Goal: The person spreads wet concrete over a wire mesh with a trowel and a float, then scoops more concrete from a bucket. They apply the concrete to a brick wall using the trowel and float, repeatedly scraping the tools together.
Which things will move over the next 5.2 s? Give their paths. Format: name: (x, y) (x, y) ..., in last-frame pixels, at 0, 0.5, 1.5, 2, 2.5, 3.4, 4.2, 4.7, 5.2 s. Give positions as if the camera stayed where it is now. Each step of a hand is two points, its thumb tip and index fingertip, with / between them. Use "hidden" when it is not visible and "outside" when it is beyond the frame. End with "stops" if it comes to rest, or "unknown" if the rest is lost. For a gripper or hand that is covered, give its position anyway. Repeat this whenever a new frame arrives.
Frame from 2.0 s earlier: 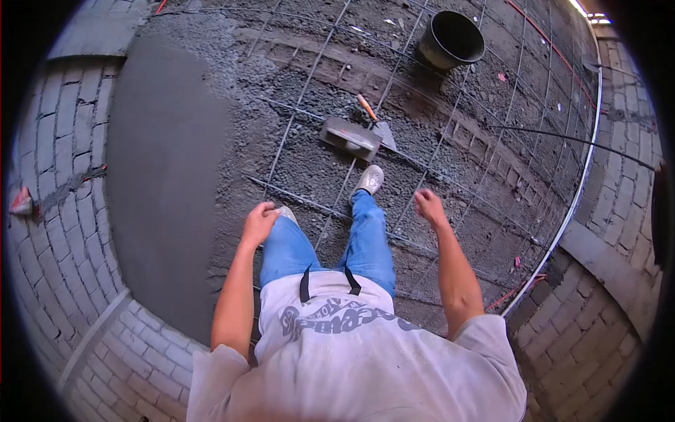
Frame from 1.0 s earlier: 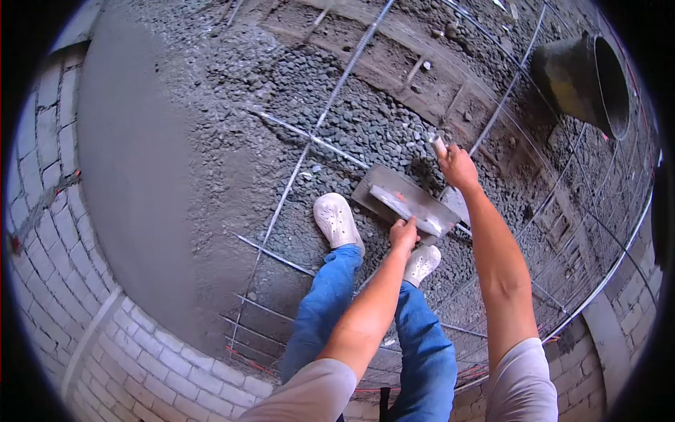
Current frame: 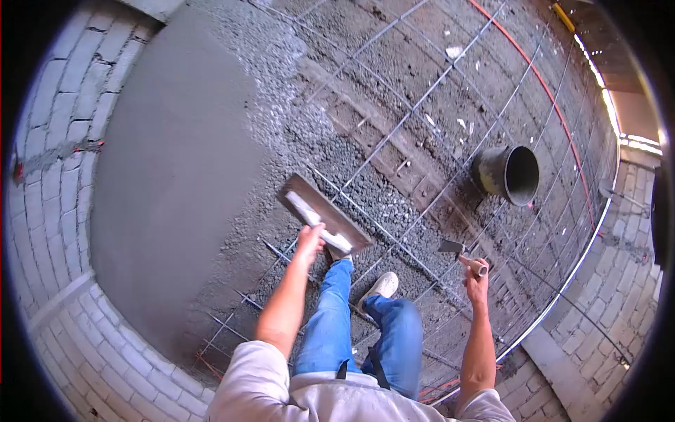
rectangular steel float: (323, 217) (218, 210) (319, 107) outside (410, 7) outside (310, 5) outside outside
pointed trowel with orange handle: (462, 256) (555, 223) outside outside outside outside outside outside outside
left hand: (323, 224)/(322, 227) (220, 229)/(217, 224) (317, 113)/(305, 123) outside (418, 28)/(413, 42) (434, 16)/(440, 29) (321, 21)/(329, 35) outside outside
right hand: (468, 267)/(474, 258) (554, 243)/(547, 231) (522, 15)/(521, 16) outside outside outside outside outside outside

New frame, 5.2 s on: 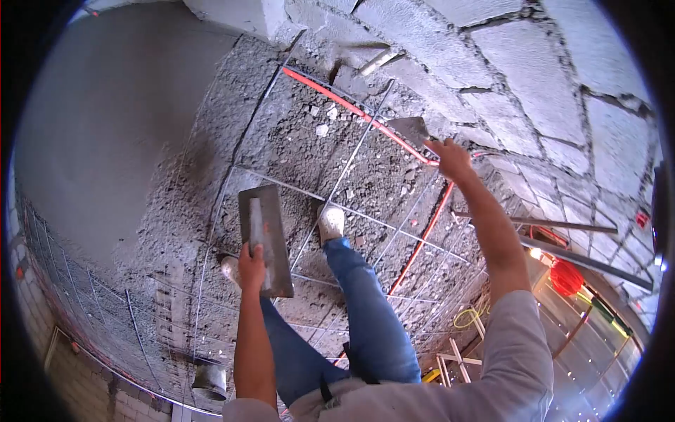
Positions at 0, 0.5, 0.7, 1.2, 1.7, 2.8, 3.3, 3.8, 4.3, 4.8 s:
rectangular steel float: (264, 239) (293, 219) (288, 224) (283, 218) (309, 194) (369, 170) (351, 176) (304, 196) (296, 217) (282, 215)
large pointed trowel with pale cement-stained handle: (359, 73) (359, 73) (359, 73) (382, 108) (380, 179) (406, 179) (377, 182) (374, 193) (327, 199) (351, 234)
left hand: (257, 245)/(251, 242) (289, 221)/(284, 219) (283, 227)/(280, 227) (270, 218)/(280, 221) (298, 187)/(309, 182) (366, 160)/(372, 160) (342, 167)/(351, 167) (293, 188)/(302, 189) (283, 204)/(296, 203) (269, 208)/(282, 205)
right hand: (442, 160)/(429, 142) (403, 88)/(394, 78) (370, 71)/(364, 64) (396, 121)/(405, 118) (370, 221)/(374, 218) (382, 210)/(391, 205) (361, 220)/(374, 210) (365, 239)/(375, 228) (345, 238)/(350, 223) (356, 270)/(358, 254)

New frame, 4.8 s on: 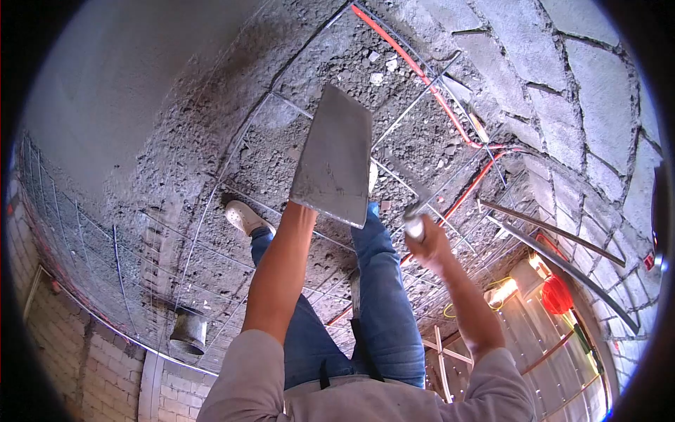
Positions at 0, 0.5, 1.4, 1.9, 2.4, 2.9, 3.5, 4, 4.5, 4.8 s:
rectangular steel float: (334, 156) (334, 159) (297, 160) (307, 111) (356, 96) (309, 129) (509, 294) (529, 272) (529, 131) (516, 133)
large pointed trowel with pale cement-stained handle: (412, 195) (406, 121) (373, 133) (400, 145) (362, 183) (401, 287) (462, 318) (462, 291) (442, 281) (456, 255)
left hand: (320, 144)/(335, 144) (321, 154)/(337, 150) (293, 169)/(294, 158) (306, 120)/(298, 114) (343, 107)/(331, 91) (307, 127)/(283, 101) (539, 281)/(525, 273) (547, 264)/(535, 262) (529, 136)/(531, 125) (512, 140)/(513, 134)
right hand: (406, 237)/(411, 220) (399, 172)/(409, 163) (367, 185)/(380, 183) (427, 172)/(403, 181) (389, 201)/(371, 224) (375, 349)/(362, 334) (427, 336)/(443, 329) (441, 307)/(443, 303) (429, 296)/(422, 299) (452, 267)/(439, 273)

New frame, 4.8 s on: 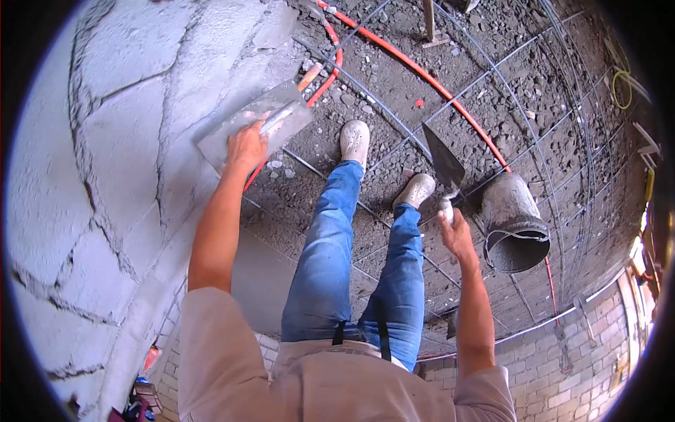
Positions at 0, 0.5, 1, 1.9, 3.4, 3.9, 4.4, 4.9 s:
rectangular steel float: (256, 128) (360, 92) (419, 138) (405, 122) (417, 133) (436, 134) (428, 123) (402, 115)
large pointed trowel with pale cement-stained handle: (448, 177) (452, 166) (448, 132) (476, 175) (474, 160) (446, 161) (413, 195) (455, 192)
left hand: (265, 134)/(262, 118) (350, 75)/(361, 83) (393, 118)/(406, 122) (398, 115)/(410, 118) (413, 117)/(425, 120) (412, 125)/(426, 127) (425, 102)/(417, 114) (409, 107)/(397, 94)
right hand: (439, 214)/(446, 221) (434, 208)/(446, 198) (454, 178)/(464, 171) (440, 206)/(446, 196) (468, 201)/(476, 194) (452, 203)/(462, 195) (440, 231)/(451, 221) (456, 228)/(471, 226)

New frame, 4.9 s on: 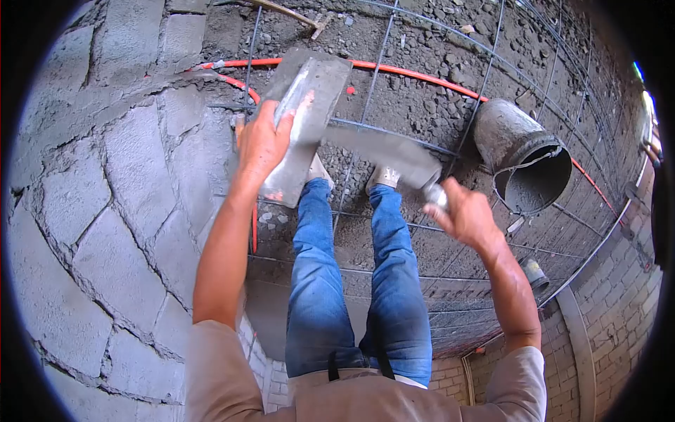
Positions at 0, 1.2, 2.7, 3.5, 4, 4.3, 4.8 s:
rectangular steel float: (293, 124) (289, 146) (290, 131) (81, 374) stops
large pointed trowel with pale cement-stained handle: (403, 164) (393, 99) (396, 120) (37, 277) (70, 286) (67, 300) (54, 296)
left hand: (292, 113)/(279, 108) (297, 150)/(294, 130) (293, 141)/(284, 125) (104, 385)/(89, 382) (97, 379)/(78, 374) stops
right hand: (425, 205)/(447, 191) (399, 145)/(417, 141) (396, 174)/(407, 179) (93, 335)/(76, 294) (115, 333)/(108, 305) (111, 348)/(108, 323) (100, 341)/(94, 315)

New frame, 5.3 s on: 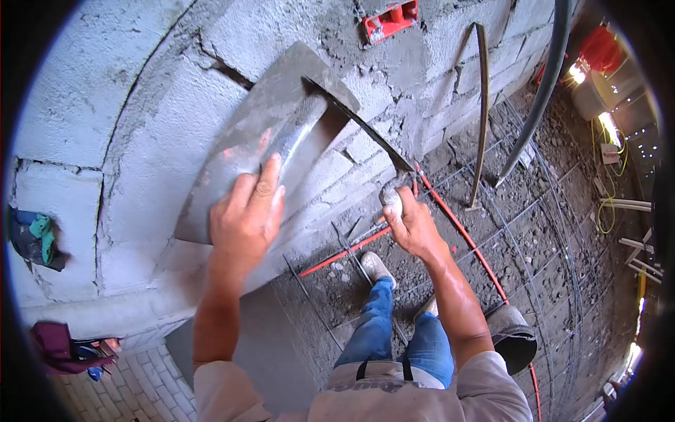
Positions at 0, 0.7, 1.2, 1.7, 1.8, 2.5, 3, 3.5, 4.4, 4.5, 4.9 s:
rectangular steel float: (266, 148) (241, 97) (239, 97) (381, 198) (400, 209) (431, 237) (446, 273) (444, 265) (439, 216) (440, 218) (446, 223)
large pointed trowel with pale cement-stained handle: (382, 148) (342, 97) (370, 88) (405, 196) (433, 209) (512, 257) (508, 236) (502, 222) (488, 297) (509, 290) (471, 271)
left hand: (277, 191)/(277, 156) (248, 140)/(258, 104) (253, 141)/(258, 105) (388, 220)/(394, 205) (403, 229)/(411, 215) (428, 248)/(441, 239) (444, 287)/(454, 289) (447, 285)/(453, 282) (447, 212)/(432, 193) (447, 215)/(432, 195) (451, 225)/(441, 205)
right hand: (383, 207)/(393, 194) (312, 157)/(327, 141) (333, 154)/(343, 144) (419, 251)/(433, 241) (441, 254)/(455, 248) (512, 295)/(522, 289) (518, 282)/(530, 273) (508, 272)/(519, 269) (491, 332)/(504, 324) (500, 325)/(511, 320) (458, 311)/(469, 313)

